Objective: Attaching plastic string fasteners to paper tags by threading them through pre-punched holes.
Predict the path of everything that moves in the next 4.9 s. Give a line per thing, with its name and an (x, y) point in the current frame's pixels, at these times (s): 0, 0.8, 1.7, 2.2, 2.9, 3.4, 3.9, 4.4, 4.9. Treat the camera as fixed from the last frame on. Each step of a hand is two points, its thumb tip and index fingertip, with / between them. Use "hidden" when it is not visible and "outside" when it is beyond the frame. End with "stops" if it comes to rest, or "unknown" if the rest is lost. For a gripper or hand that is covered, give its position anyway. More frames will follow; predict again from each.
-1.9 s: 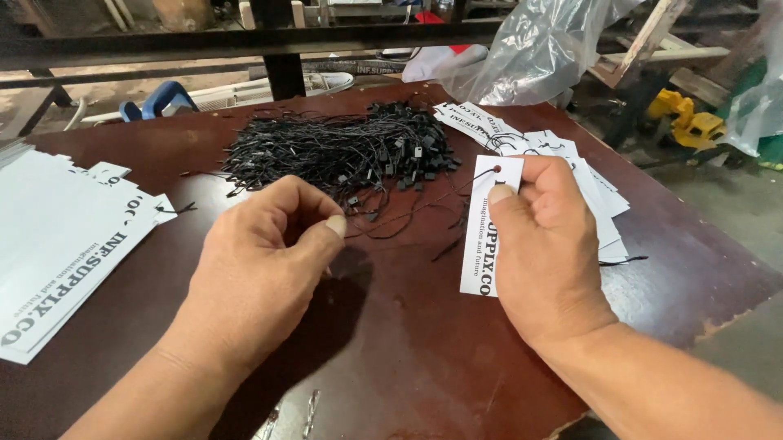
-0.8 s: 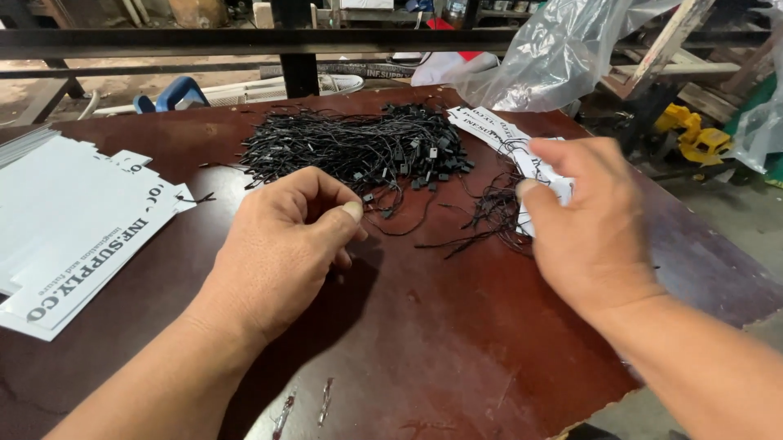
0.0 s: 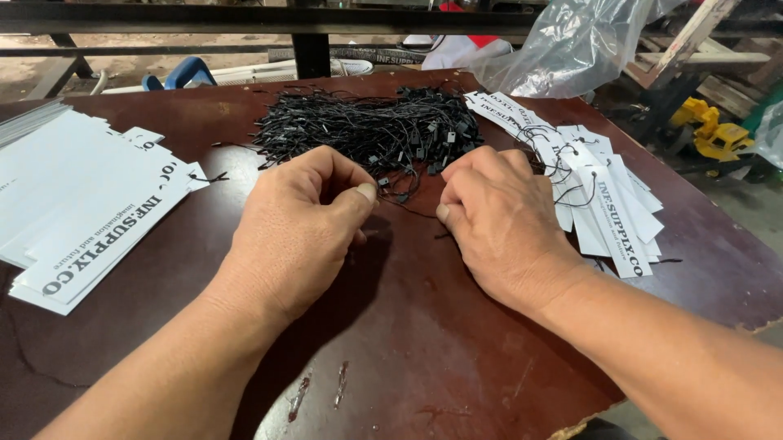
black string fastener: (414, 211) (419, 225) (421, 234) (433, 238) (428, 229) (451, 184) (422, 181) (440, 194) (406, 224)
left hand: (364, 197)/(373, 208) (363, 205)/(376, 214) (369, 205)/(378, 217) (368, 208)/(378, 218) (374, 202)/(382, 207) (377, 199)/(379, 203) (306, 170)/(301, 185) (389, 200)/(387, 219) (404, 205)/(407, 184)
right hand: (443, 207)/(451, 215) (462, 199)/(448, 199) (456, 200)/(463, 197) (506, 172)/(489, 156) (488, 184)/(491, 186) (537, 166)/(541, 167) (540, 194)/(525, 189) (508, 206)/(494, 173) (401, 234)/(411, 230)

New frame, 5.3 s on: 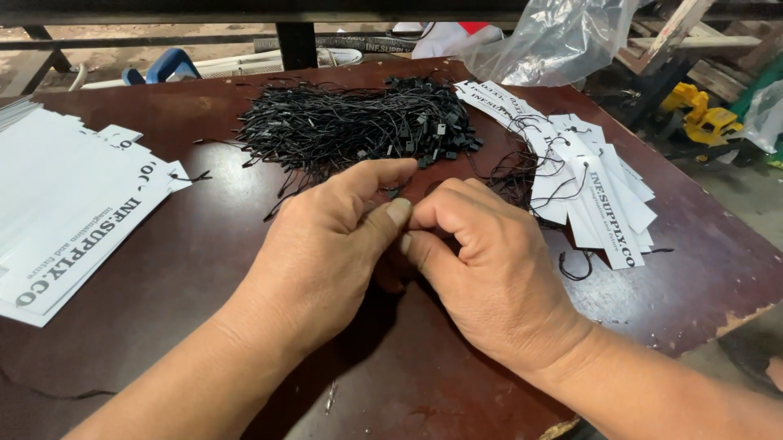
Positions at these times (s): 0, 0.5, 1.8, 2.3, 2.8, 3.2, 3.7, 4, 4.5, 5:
white printed paper tag: (88, 249) (88, 249) (32, 82) (362, 197) (408, 250) (418, 263) (481, 269) (468, 267) (454, 221) (508, 187)
black string fastener: (407, 227) (421, 234) (431, 232) (433, 227) (440, 231) (426, 202) (421, 200) (413, 185) (387, 151) (424, 157)
left hand: (404, 206)/(418, 172) (359, 198)/(368, 196) (23, 56)/(48, 102) (340, 191)/(373, 153) (405, 231)/(448, 197) (402, 193)/(429, 205) (410, 206)/(410, 222) (403, 202)/(393, 219) (340, 154)/(324, 166) (336, 159)/(322, 154)
right hand: (404, 235)/(422, 247) (423, 218)/(427, 223) (432, 207)/(433, 224) (441, 195)/(438, 208) (446, 191)/(444, 207) (430, 195)/(429, 214) (430, 211)/(417, 215) (470, 182)/(406, 221) (456, 188)/(445, 192) (512, 152)/(505, 145)

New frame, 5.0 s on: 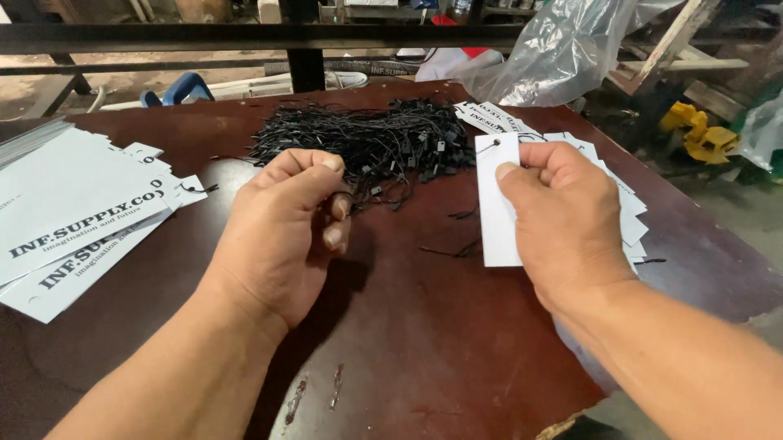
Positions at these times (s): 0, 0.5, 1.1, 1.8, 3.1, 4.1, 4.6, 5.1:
white printed paper tag: (500, 200) (537, 181) (555, 171) (543, 179) stops
black string fastener: (422, 172) (491, 180) (513, 167) (521, 156) (521, 156) hidden hidden hidden
black string fastener: hidden hidden hidden hidden (421, 210) (459, 171) (447, 166) (439, 214)
left hand: (342, 174)/(329, 170) (426, 234)/(428, 238) (423, 221)/(438, 210) (326, 187)/(339, 186) (408, 240)/(416, 221) (404, 178)/(409, 178) (357, 159)/(363, 159) (393, 185)/(398, 194)
right hand: (505, 169)/(498, 162) (557, 181)/(544, 153) (574, 173)/(562, 157) (419, 222)/(401, 194) (441, 211)/(440, 208) (516, 160)/(512, 159) (546, 175)/(539, 175) (501, 200)/(491, 203)

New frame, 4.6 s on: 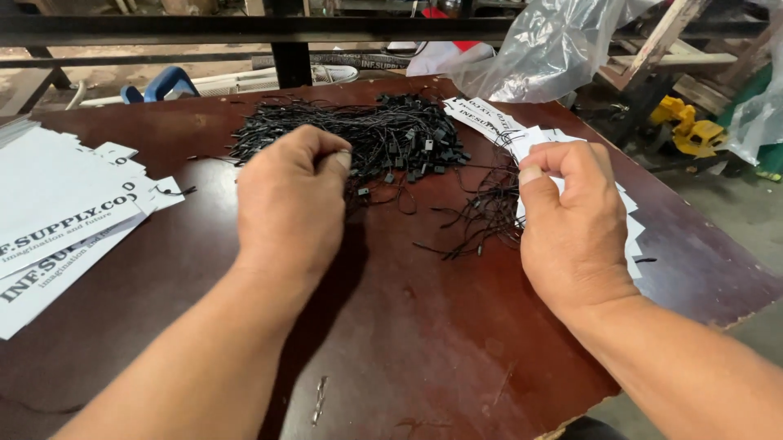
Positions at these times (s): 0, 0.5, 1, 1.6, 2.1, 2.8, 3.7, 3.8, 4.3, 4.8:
white printed paper tag: (56, 232) (56, 232) (56, 232) (56, 232) (56, 232) (55, 217) (322, 184) (354, 202) (374, 248) (380, 291)
black string fastener: (434, 164) (426, 214) (441, 219) (440, 227) (447, 224) (426, 239) (427, 237) (424, 239) (423, 242) (410, 224)
left hand: (341, 157)/(347, 157) (378, 184)/(383, 194) (442, 196)/(439, 196) (452, 199)/(441, 196) (450, 191)/(434, 157) (84, 220)/(25, 230) (307, 204)/(315, 180) (321, 214)/(340, 196) (370, 227)/(387, 196) (394, 248)/(417, 217)
right hand: (535, 173)/(528, 173) (489, 199)/(480, 202) (438, 225)/(446, 207) (426, 241)/(432, 224) (447, 226)/(435, 232) (449, 216)/(447, 233) (445, 215)/(448, 233) (447, 216)/(449, 235) (432, 203)/(428, 218) (422, 219)/(419, 227)

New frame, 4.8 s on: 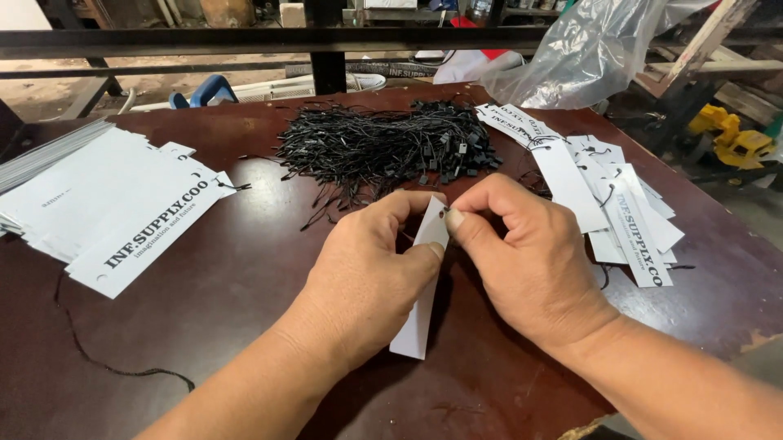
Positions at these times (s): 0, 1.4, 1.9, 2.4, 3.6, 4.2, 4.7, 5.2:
white printed paper tag: (422, 279) (490, 294) (502, 220) (492, 230) (604, 192) stops
black string fastener: (448, 220) (436, 223) (420, 171) (409, 200) (570, 186) stops
left hand: (434, 242)/(454, 215) (428, 226)/(420, 245) (345, 188)/(335, 191) (307, 172)/(297, 174) (374, 215)/(375, 226) (381, 225)/(380, 238) (365, 208)/(367, 220) (362, 212)/(366, 227)
right hand: (459, 216)/(455, 224) (450, 232)/(469, 272) (507, 179)/(508, 203) (500, 190)/(502, 197) (486, 221)/(464, 201) (472, 235)/(456, 214) (471, 234)/(467, 187) (433, 209)/(420, 188)

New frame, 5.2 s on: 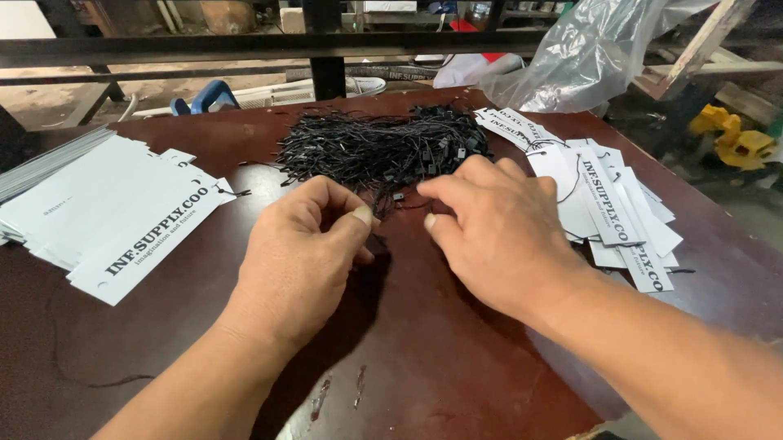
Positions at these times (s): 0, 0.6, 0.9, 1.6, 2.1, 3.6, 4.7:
black string fastener: (418, 205) (405, 201) (418, 211) (497, 178) (486, 180) (428, 237) (452, 248)
left hand: (363, 218)/(367, 233) (366, 224)/(371, 236) (369, 229)/(375, 239) (424, 188)/(427, 185) (368, 177)/(370, 184) (416, 233)/(416, 217) (204, 221)/(138, 236)
right hand: (434, 213)/(421, 193) (419, 200)/(439, 216) (456, 182)/(449, 170) (558, 172)/(545, 171) (581, 190)/(575, 176) (427, 255)/(424, 233) (441, 236)/(443, 252)

